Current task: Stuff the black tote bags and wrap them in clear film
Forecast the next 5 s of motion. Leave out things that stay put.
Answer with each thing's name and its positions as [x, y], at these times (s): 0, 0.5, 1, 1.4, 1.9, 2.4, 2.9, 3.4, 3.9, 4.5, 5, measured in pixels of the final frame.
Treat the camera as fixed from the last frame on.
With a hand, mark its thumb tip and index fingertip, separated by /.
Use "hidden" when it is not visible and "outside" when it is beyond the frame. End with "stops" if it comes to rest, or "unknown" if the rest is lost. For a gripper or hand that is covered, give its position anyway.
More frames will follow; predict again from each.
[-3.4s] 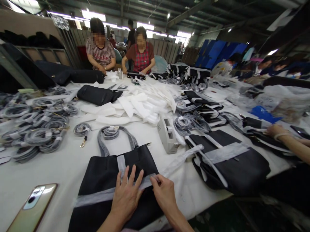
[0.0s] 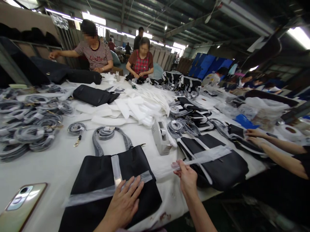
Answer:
clear film strip: [145, 177] [146, 176] [145, 176] [124, 183] [117, 185] [116, 182] [115, 182] [116, 182] [116, 183] [115, 183] [118, 181]
left hand: [139, 197]/[144, 182] [138, 196]/[145, 183] [136, 195]/[144, 181] [138, 197]/[142, 184] [128, 190]/[120, 179] [104, 177]/[102, 182] [98, 187]/[93, 187] [102, 184]/[96, 186] [95, 190]/[90, 204] [93, 189]/[93, 197] [89, 191]/[93, 197]
right hand: [179, 159]/[178, 162] [164, 167]/[164, 172] [164, 168]/[165, 178] [133, 178]/[133, 184] [135, 181]/[129, 180] [134, 182]/[130, 182] [133, 181]/[130, 181] [133, 181]/[130, 182] [134, 182]/[130, 183] [133, 182]/[126, 179] [108, 205]/[95, 193]

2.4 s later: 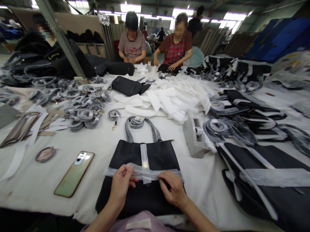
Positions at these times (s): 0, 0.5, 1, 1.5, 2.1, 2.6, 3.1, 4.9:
left hand: [135, 166]/[133, 169] [130, 173]/[125, 171] [133, 172]/[128, 172] [126, 175]/[122, 185] [125, 172]/[125, 179] [122, 173]/[124, 179] [133, 195]/[126, 175] unknown
right hand: [162, 180]/[158, 179] [162, 179]/[158, 178] [162, 179]/[158, 178] [162, 179]/[158, 179] [162, 181]/[156, 175] [136, 191]/[127, 177] [135, 192]/[126, 175] [217, 149]/[215, 153]

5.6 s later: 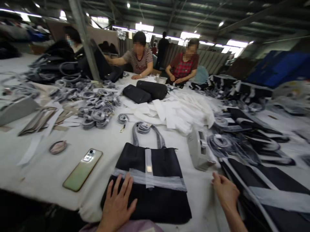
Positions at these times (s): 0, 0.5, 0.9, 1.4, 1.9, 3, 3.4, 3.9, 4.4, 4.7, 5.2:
black tote bag: [148, 182] [143, 181] [138, 183] [145, 179] [142, 177] [142, 178] stops
clear film strip: [149, 180] [145, 179] [141, 181] [148, 177] [150, 178] [151, 179] [151, 179] [152, 180] [143, 177] stops
piece of clear tape: [213, 174] [207, 170] [203, 186] [123, 175] [120, 171] [122, 172] [121, 172] [124, 170] [130, 173] [135, 175] [126, 173]
left hand: [130, 196]/[131, 178] [134, 196]/[130, 176] [131, 196]/[130, 177] [134, 195]/[129, 175] [133, 193]/[128, 174] [126, 196]/[128, 174] [129, 193]/[127, 174] [128, 193]/[128, 175] [125, 190]/[130, 174] [125, 186]/[129, 171] [113, 177]/[109, 168]
right hand: [211, 172]/[209, 177] [210, 170]/[208, 174] [210, 182]/[208, 188] [128, 174]/[129, 182] [123, 170]/[125, 175] [127, 169]/[126, 175] [128, 171]/[125, 170] [130, 171]/[128, 163] [135, 174]/[138, 171] [141, 175]/[142, 171] [143, 169]/[143, 169]

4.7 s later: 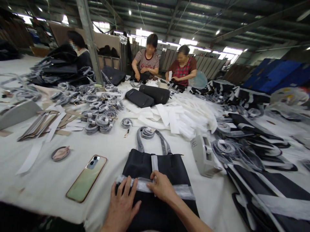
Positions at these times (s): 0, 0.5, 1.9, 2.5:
black tote bag: [156, 188] [155, 188] [157, 188] [155, 181]
clear film strip: [154, 186] [152, 186] [158, 188] [161, 183]
piece of clear tape: [144, 184] [135, 181] [134, 182] [129, 178]
left hand: [134, 196]/[138, 179] [122, 186]/[117, 176] [130, 182]/[123, 168] [129, 180]/[124, 171]
right hand: [150, 184]/[151, 179] [152, 178]/[152, 177] [140, 180]/[138, 180] [135, 181]/[130, 173]

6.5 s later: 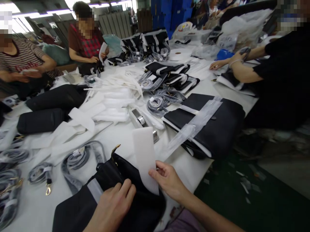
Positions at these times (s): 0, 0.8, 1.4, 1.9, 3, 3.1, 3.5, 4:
black tote bag: [109, 201] [108, 200] [104, 187] [110, 183] [104, 180] [102, 180] [102, 180] [106, 181]
white foam strip: [145, 158] [139, 172] [136, 167] [132, 160] [131, 156] [130, 156] [135, 158] [129, 161]
left hand: [122, 191]/[131, 189] [142, 180]/[141, 178] [135, 180]/[138, 175] [111, 167]/[117, 167] [125, 165]/[126, 151] [123, 163]/[121, 154] [119, 164]/[120, 153] [113, 164]/[114, 167]
right hand: [149, 170]/[149, 172] [156, 192]/[155, 197] [130, 152]/[131, 163] [130, 157]/[131, 165] [130, 161]/[132, 163] [131, 157]/[134, 167] [135, 157]/[136, 160] [131, 162]/[131, 169]

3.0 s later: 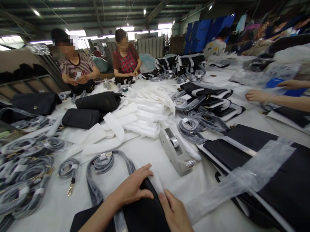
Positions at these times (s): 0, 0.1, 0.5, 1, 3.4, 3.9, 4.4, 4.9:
black tote bag: [128, 211] [127, 211] [127, 211] [131, 215] hidden outside outside outside
white foam strip: [159, 187] [158, 186] [163, 191] [156, 192] hidden hidden hidden hidden
left hand: [154, 198]/[154, 178] [153, 195]/[149, 180] [146, 194]/[147, 178] [140, 192]/[140, 196] outside outside unknown
right hand: [159, 194]/[158, 195] [161, 190]/[161, 203] [166, 191]/[162, 193] [159, 195]/[156, 204] unknown

